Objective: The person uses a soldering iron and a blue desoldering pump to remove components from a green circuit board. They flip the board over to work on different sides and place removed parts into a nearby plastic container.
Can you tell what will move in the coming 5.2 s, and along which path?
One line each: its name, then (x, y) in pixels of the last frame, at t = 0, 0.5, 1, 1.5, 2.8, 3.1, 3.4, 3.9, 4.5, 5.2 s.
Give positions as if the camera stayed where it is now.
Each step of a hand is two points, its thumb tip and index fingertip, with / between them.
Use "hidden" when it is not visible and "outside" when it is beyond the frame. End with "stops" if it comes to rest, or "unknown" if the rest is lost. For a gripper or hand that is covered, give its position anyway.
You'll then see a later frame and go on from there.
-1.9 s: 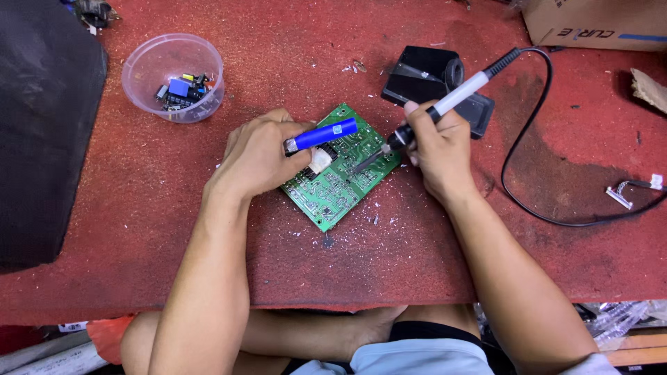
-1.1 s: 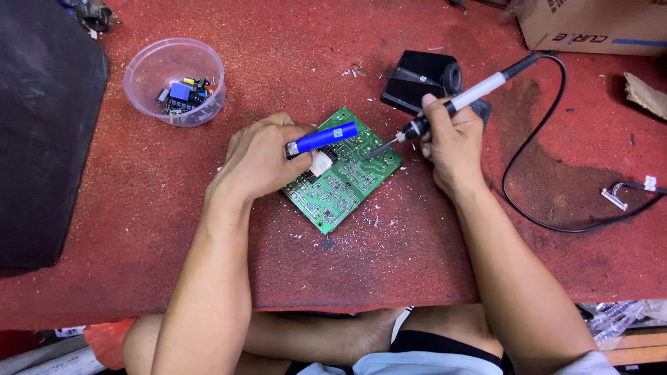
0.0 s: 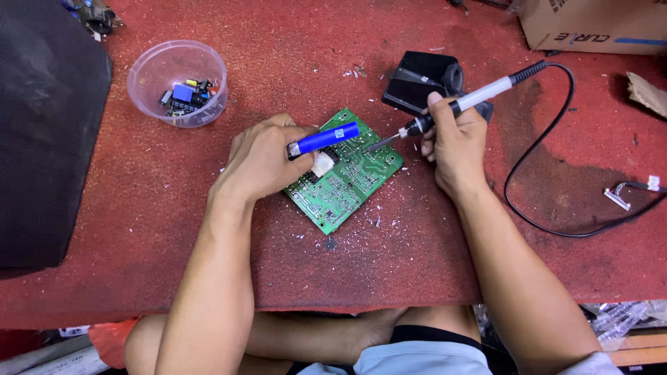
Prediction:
green circuit board: (338, 172) (336, 173) (337, 172) (341, 161) (306, 101) (302, 103) (305, 103) (312, 107) (295, 96) (304, 99)
soldering iron: (454, 107) (455, 109) (466, 109) (487, 104) (517, 101) stops
blue desoldering pump: (304, 146) (303, 146) (298, 135) (332, 213) (210, 91) (217, 100) (226, 102) (252, 99) (221, 97) (250, 105)
left hand: (310, 159)/(317, 135) (310, 160)/(315, 138) (314, 152)/(303, 132) (345, 231)/(325, 199) (252, 91)/(248, 88) (262, 114)/(254, 89) (265, 113)/(255, 94) (282, 105)/(257, 117) (258, 112)/(245, 70) (286, 108)/(243, 67)
right hand: (434, 96)/(427, 111) (434, 96)/(428, 113) (441, 97)/(434, 108) (467, 86)/(455, 100) (511, 79)/(487, 89) (512, 81)/(488, 90) (512, 82)/(487, 91) stops

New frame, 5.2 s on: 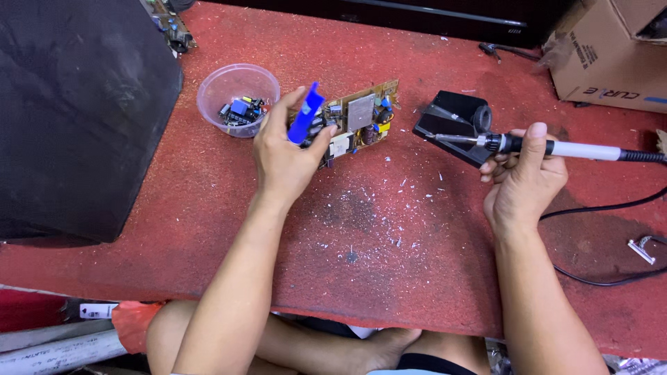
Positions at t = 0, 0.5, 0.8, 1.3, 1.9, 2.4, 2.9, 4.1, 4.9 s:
green circuit board: (349, 123) (359, 134) (368, 147) (367, 154) (374, 159) (374, 150) (365, 145) (365, 148) (374, 149)
soldering iron: (544, 147) (560, 147) (574, 146) (530, 159) (495, 167) (485, 166) (412, 140) (435, 149) (580, 136)
blue desoldering pump: (302, 123) (292, 128) (303, 125) (302, 136) (309, 143) (310, 132) (309, 123) (309, 125) (311, 129)
left hand: (333, 129)/(302, 91) (336, 137)/(320, 125) (344, 145)/(333, 128) (344, 155)/(334, 140) (345, 167)/(342, 142) (333, 149)/(339, 136) (327, 141)/(324, 143) (330, 144)/(316, 149) (332, 146)/(333, 145)
right hand: (541, 127)/(515, 137) (557, 129)/(526, 137) (585, 132)/(543, 135) (492, 142)/(509, 125) (461, 149)/(475, 130) (466, 147)/(473, 127) (364, 147)/(399, 98) (413, 130)/(435, 95) (591, 117)/(574, 134)

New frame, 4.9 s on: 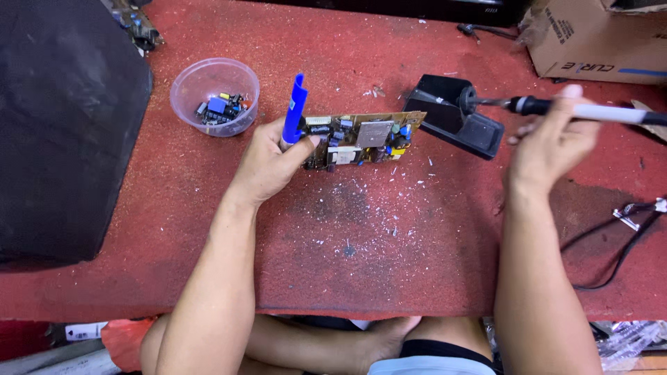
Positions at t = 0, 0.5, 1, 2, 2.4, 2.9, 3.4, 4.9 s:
green circuit board: (361, 139) (360, 140) (360, 137) (390, 188) (390, 194) (392, 194) (384, 156) (406, 200)
soldering iron: (568, 109) (519, 103) stops
blue desoldering pump: (293, 122) (293, 129) (291, 131) (333, 202) (342, 212) (345, 210) (320, 166) (364, 224)
left hand: (317, 139)/(317, 137) (318, 142)/(320, 140) (319, 145)/(323, 133) (354, 220)/(370, 199) (342, 225)/(374, 201) (354, 226)/(375, 200) (353, 190)/(359, 158) (371, 256)/(390, 210)
right hand: (574, 90)/(558, 109) (463, 117)/(462, 136) (350, 163)/(351, 138) (382, 227)/(388, 224) (379, 235)/(386, 237) (383, 226)/(385, 227) (376, 177)/(378, 169) (404, 230)/(402, 230)

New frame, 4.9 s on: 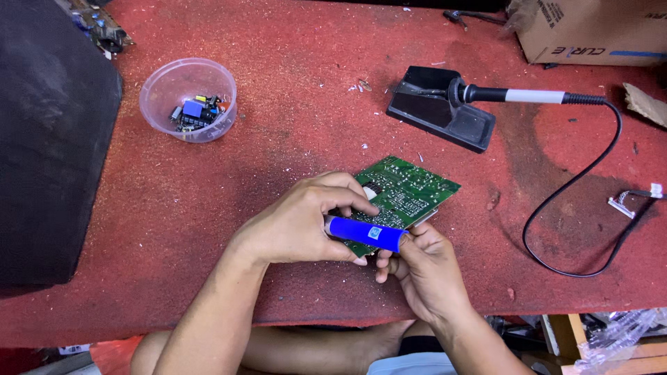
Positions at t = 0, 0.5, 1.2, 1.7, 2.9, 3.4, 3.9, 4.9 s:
green circuit board: (394, 200) (392, 203) (383, 186) (380, 183) (370, 196) stops
soldering iron: (508, 95) (508, 95) (508, 95) (508, 95) (508, 95) (506, 94) (621, 121) (516, 185)
blue desoldering pump: (350, 230) (357, 237) (346, 227) (344, 226) (313, 170) (242, 133) (233, 128) (268, 146)
left hand: (359, 263)/(377, 215) (363, 270)/(376, 224) (356, 271)/(369, 212) (353, 268)/(362, 213) (344, 185)/(344, 174) (259, 115)/(272, 116) (247, 116)/(255, 102) (187, 139)/(280, 153)
right hand: (394, 231)/(392, 231) (418, 233)/(414, 240) (393, 217)/(380, 204) (390, 216)/(375, 207) (496, 144)/(500, 140) (523, 75)/(517, 87) (663, 109)/(632, 125) (520, 164)/(502, 174)

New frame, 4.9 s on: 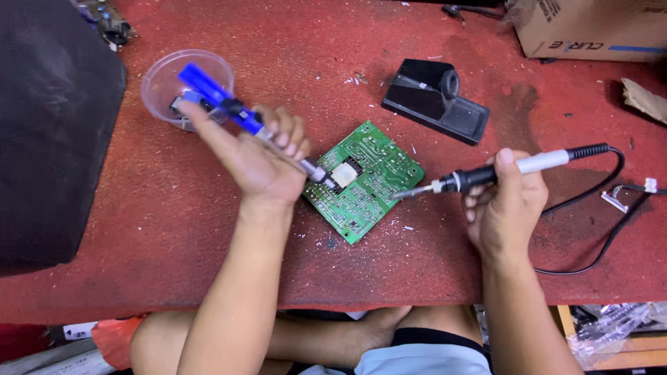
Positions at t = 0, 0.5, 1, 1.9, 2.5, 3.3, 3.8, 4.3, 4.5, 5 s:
soldering iron: (500, 171) (485, 172) (474, 176) (468, 176) (465, 176) (462, 184) (471, 219) stops
blue desoldering pump: (258, 128) (248, 115) (257, 134) (282, 129) (306, 138) (314, 140) stops
left hand: (181, 118)/(270, 135) (228, 95)/(253, 84) (215, 106)/(271, 129) (258, 108)/(302, 107) (286, 120)/(325, 119) (297, 126)/(332, 125) (298, 128)/(333, 126) stops
right hand: (508, 152)/(491, 163) (479, 156)/(476, 169) (466, 161)/(467, 168) (461, 162)/(460, 169) (458, 163)/(458, 170) (437, 175)/(451, 176) (438, 206)/(444, 204) (430, 209)/(439, 208) stops

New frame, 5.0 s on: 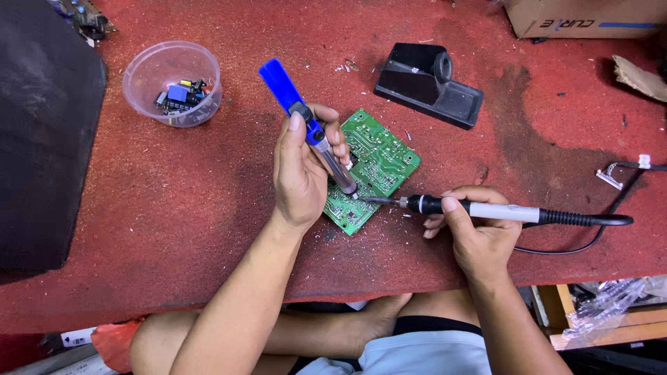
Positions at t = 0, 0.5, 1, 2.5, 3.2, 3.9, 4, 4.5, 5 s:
soldering iron: (472, 208) (472, 209) (504, 203) (473, 213) stops
blue desoldering pump: (313, 131) (317, 133) (352, 143) (298, 129) (265, 147) (284, 142) (285, 141) (297, 132) (310, 136)
left hand: (297, 119)/(332, 116) (301, 122)/(336, 119) (366, 158)/(375, 136) (295, 117)/(303, 90) (197, 99)/(266, 161) (266, 106)/(278, 66) (262, 104)/(281, 66) (272, 109)/(295, 79) (297, 119)/(311, 83)
right hand: (429, 201)/(438, 199) (429, 202)/(439, 199) (477, 188)/(481, 191) (431, 204)/(440, 202) (450, 200)/(454, 201) (447, 201)/(452, 201) (447, 202)/(452, 201) (446, 202)/(452, 200) (433, 200)/(442, 199)

